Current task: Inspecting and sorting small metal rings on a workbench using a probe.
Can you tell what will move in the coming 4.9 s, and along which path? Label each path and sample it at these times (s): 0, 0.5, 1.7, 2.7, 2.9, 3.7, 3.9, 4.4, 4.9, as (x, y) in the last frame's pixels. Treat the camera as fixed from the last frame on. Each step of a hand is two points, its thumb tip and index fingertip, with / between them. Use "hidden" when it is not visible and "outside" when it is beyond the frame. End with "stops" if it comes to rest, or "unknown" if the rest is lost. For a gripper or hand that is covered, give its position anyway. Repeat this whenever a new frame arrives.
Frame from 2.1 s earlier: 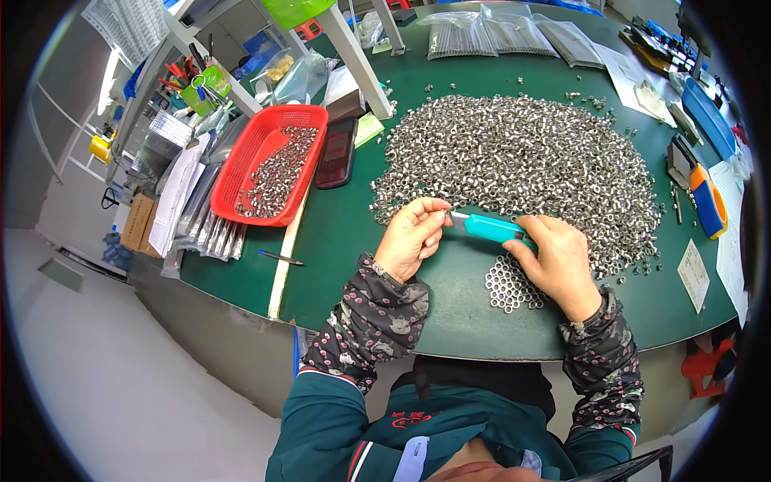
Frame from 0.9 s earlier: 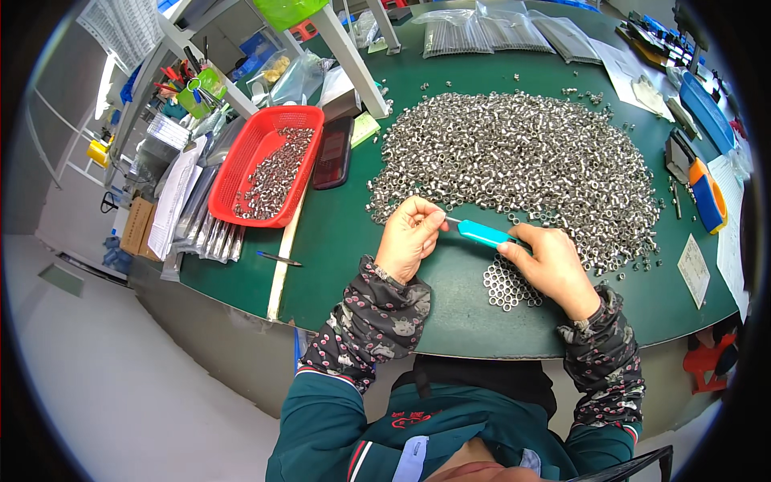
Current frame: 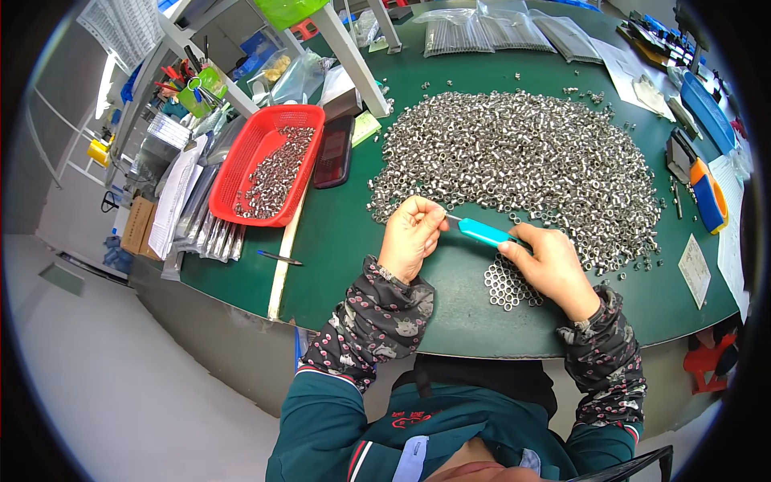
teal utility knife: (487, 233) (484, 229) (487, 231) (512, 204) (512, 210) (514, 220) (514, 219) (516, 189) (510, 189)
left hand: (437, 208)/(437, 213) (430, 203)/(435, 212) (436, 207)/(439, 215) (348, 177)/(351, 182) (302, 164)/(313, 170) (328, 169)/(335, 149) (327, 156)/(330, 148) (465, 277)/(466, 258) (479, 264)/(474, 251)
right hand: (503, 250)/(514, 244) (501, 247)/(515, 237) (505, 248)/(519, 237) (529, 223)/(540, 213) (531, 229)/(541, 218) (529, 237)/(541, 225) (529, 236)/(540, 225) (531, 209)/(542, 202) (526, 210)/(538, 201)

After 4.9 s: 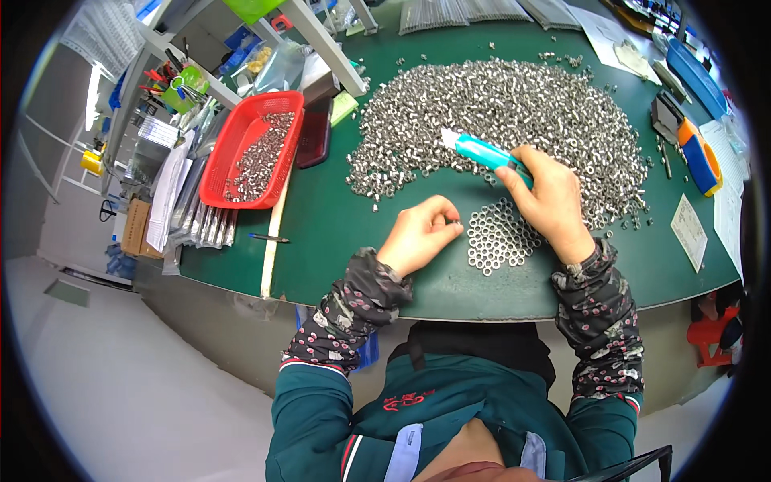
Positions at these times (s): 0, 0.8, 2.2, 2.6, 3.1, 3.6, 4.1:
teal utility knife: (484, 153) (469, 191) (464, 196) (464, 197) (464, 200) stops
small metal ring: (459, 223) (424, 174) (423, 184) (423, 189) (422, 193) (421, 202) (427, 211)
left hand: (461, 230)/(455, 218) (413, 179)/(421, 168) (416, 180)/(424, 182) (414, 181)/(423, 184) (415, 182)/(422, 190) (417, 189)/(419, 204) (427, 201)/(424, 214)
right hand: (502, 172)/(515, 163) (487, 205)/(499, 192) (483, 211)/(495, 198) (483, 211)/(497, 200) (483, 213)/(498, 201) (487, 217)/(498, 201) (494, 212)/(500, 191)

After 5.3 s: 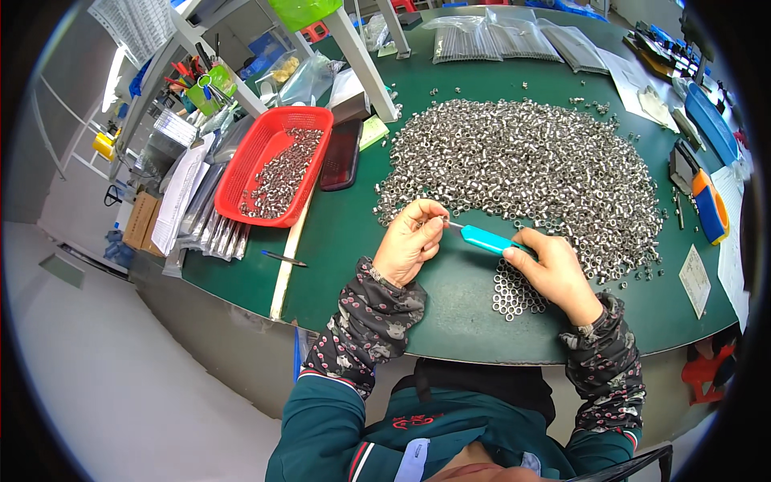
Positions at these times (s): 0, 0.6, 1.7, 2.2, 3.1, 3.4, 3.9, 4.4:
teal utility knife: (488, 240) (489, 243) (503, 238) (490, 242) (495, 235) (494, 239) (490, 240) (497, 223)
right hand: (504, 255)/(515, 248) (505, 257)/(518, 253) (524, 250)/(531, 231) (508, 256)/(520, 243) (512, 250)/(526, 236) (509, 255)/(524, 242) (507, 257)/(516, 243) (514, 247)/(526, 228)

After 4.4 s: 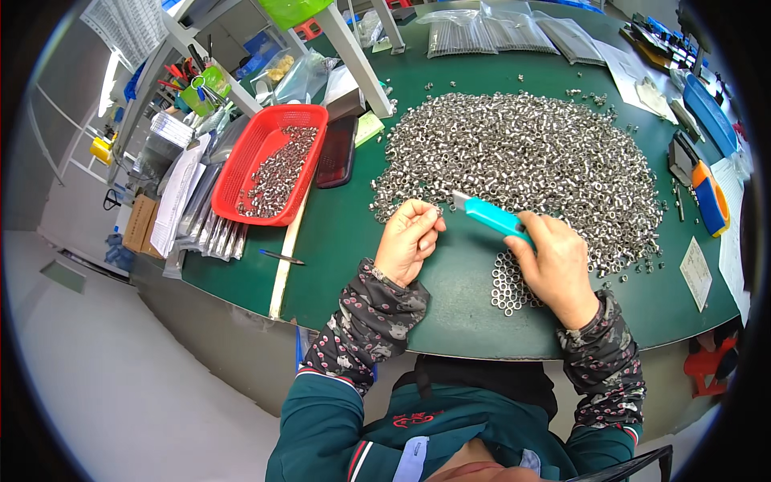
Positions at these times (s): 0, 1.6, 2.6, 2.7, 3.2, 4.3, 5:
teal utility knife: (494, 217) (483, 236) (502, 209) (509, 203) (514, 193) (488, 231) (487, 232)
small metal ring: hidden hidden hidden hidden (494, 256) (445, 210) (446, 216)
left hand: (432, 212)/(431, 213) (431, 211)/(436, 222) (425, 209)/(433, 225) (428, 212)/(436, 222) (487, 263)/(492, 248) (433, 205)/(442, 206) (439, 209)/(445, 212)
right hand: (512, 240)/(523, 221) (501, 256)/(514, 242) (519, 234)/(528, 215) (526, 225)/(536, 208) (530, 219)/(542, 199) (506, 249)/(515, 232) (506, 251)/(515, 233)

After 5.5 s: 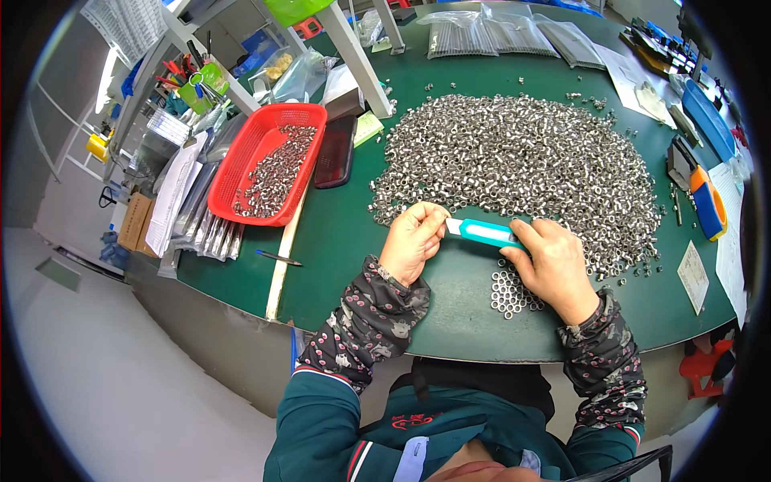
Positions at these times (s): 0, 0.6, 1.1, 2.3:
small metal ring: (446, 221) (442, 224) (444, 237) (445, 213)
left hand: (439, 211)/(446, 215) (437, 211)/(441, 220) (443, 222)/(436, 238) (435, 213)/(439, 209)

